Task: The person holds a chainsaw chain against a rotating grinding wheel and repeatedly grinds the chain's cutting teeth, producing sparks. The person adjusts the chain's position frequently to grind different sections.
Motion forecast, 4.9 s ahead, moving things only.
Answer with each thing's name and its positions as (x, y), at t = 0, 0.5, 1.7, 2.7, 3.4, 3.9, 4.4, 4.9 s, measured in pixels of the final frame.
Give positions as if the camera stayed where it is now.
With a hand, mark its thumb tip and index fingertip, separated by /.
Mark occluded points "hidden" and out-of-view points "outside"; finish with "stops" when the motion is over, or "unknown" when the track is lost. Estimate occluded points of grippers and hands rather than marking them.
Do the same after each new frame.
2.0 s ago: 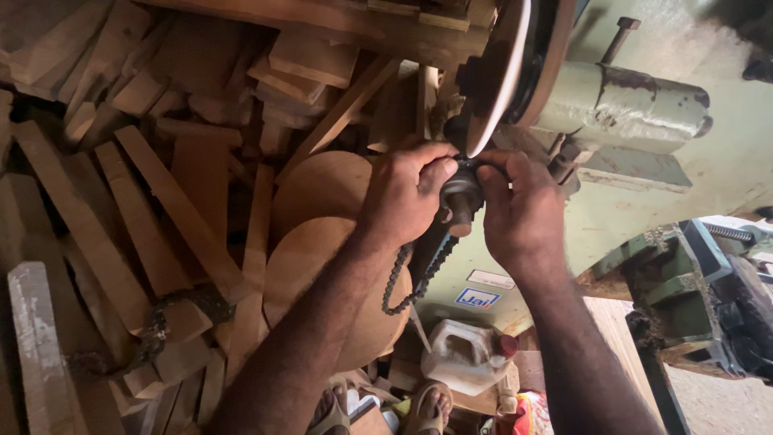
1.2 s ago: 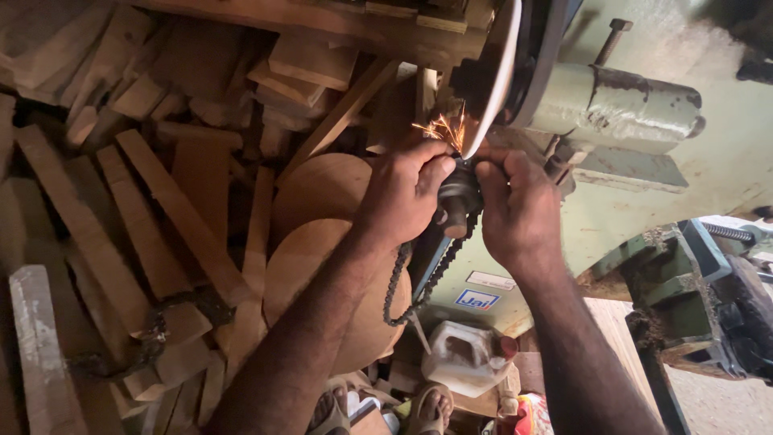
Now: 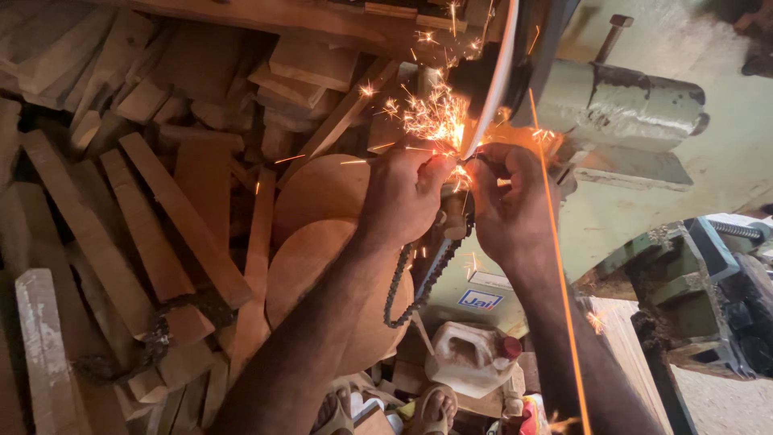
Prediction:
left hand: (450, 158)/(442, 163) (440, 169)/(441, 155) (447, 160)/(449, 155) (448, 159)/(447, 152) (434, 177)/(435, 165) (443, 164)/(444, 152) (443, 160)/(445, 155) (446, 157)/(451, 145)
right hand: (474, 162)/(484, 152) (470, 174)/(474, 161) (478, 168)/(483, 163) (481, 162)/(481, 160) (469, 179)/(471, 164) (474, 170)/(478, 162) (473, 170)/(476, 161) (478, 160)/(479, 156)

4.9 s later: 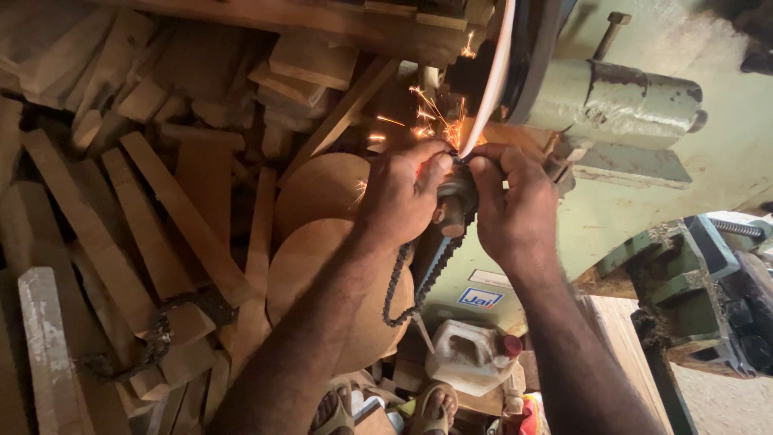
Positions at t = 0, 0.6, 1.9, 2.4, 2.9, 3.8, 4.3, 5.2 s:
left hand: (448, 156)/(452, 144) (448, 164)/(444, 153) (436, 165)/(438, 154) (442, 160)/(447, 152) (442, 157)/(444, 149) (440, 163)/(445, 151) (435, 173)/(437, 162) (442, 159)/(442, 152)
right hand: (479, 159)/(480, 155) (477, 161)/(477, 153) (462, 172)/(468, 158) (469, 168)/(476, 154) (471, 163)/(477, 156) (470, 168)/(479, 158) (468, 174)/(472, 159) (475, 168)/(478, 156)

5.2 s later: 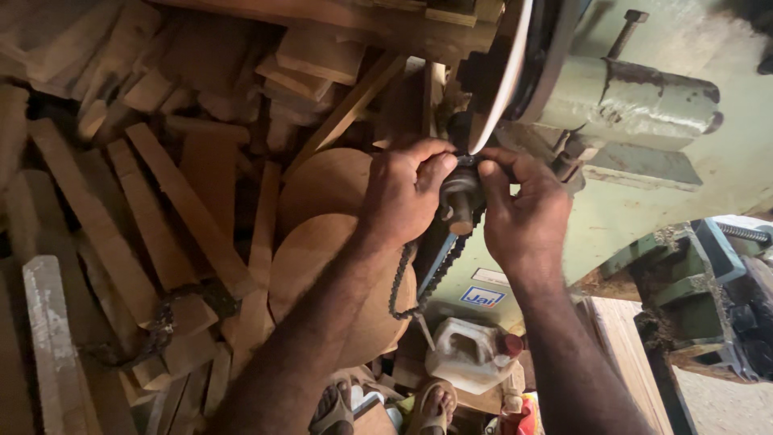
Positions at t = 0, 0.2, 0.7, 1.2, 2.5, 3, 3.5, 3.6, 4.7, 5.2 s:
dark chainsaw chain loop: (435, 240) (438, 242) (435, 238) (439, 241) (451, 237) stops
left hand: (454, 155)/(454, 148) (452, 158)/(450, 150) (456, 154)/(453, 144) (454, 155)/(453, 150) (305, 385)/(304, 373) (332, 424)/(304, 392) (342, 424)/(311, 394) (347, 428)/(317, 395) unknown

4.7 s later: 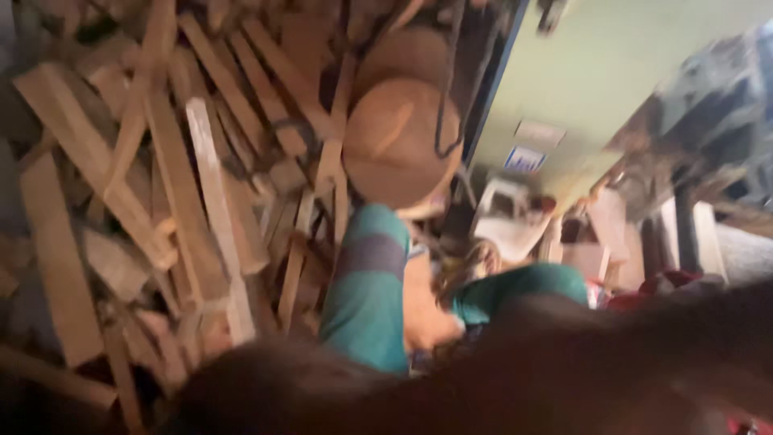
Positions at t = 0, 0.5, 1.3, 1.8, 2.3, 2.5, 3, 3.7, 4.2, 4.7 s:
dark chainsaw chain loop: (465, 73) (465, 73) (443, 130) (432, 134) stops
left hand: (535, 402)/(523, 262) (406, 220)/(391, 162) (450, 91)/(452, 82) (451, 91)/(453, 85) (451, 92)/(454, 87) stops
right hand: (648, 293)/(694, 308) (625, 351)/(661, 343) (504, 121)/(518, 104) (476, 93)/(480, 84) (477, 95)/(480, 85) (477, 97)/(481, 88) (477, 94)/(481, 89) stops

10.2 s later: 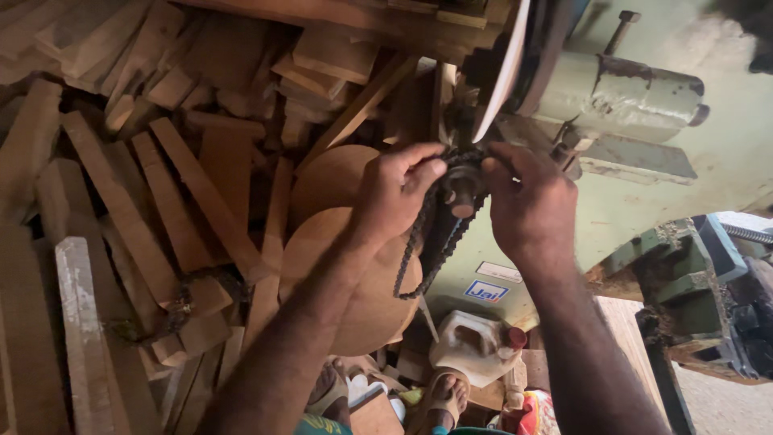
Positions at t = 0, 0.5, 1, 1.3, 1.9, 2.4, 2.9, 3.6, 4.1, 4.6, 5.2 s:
left hand: (443, 163)/(448, 145) (457, 154)/(458, 141) (458, 147)/(458, 137) (458, 146)/(455, 139) (460, 147)/(456, 145) (442, 159)/(450, 142) (453, 147)/(457, 141) (455, 144)/(460, 139) (457, 140)/(460, 139) (455, 151)/(461, 140) (452, 152)/(453, 144)
right hand: (488, 162)/(495, 147) (484, 158)/(487, 147) (485, 149)/(489, 142) (489, 145)/(489, 140) (491, 142)/(493, 136) (488, 160)/(494, 145) (481, 159)/(485, 145) (483, 149)/(490, 141) (486, 148)/(489, 140) (488, 157)/(493, 148) (481, 158)/(485, 144)

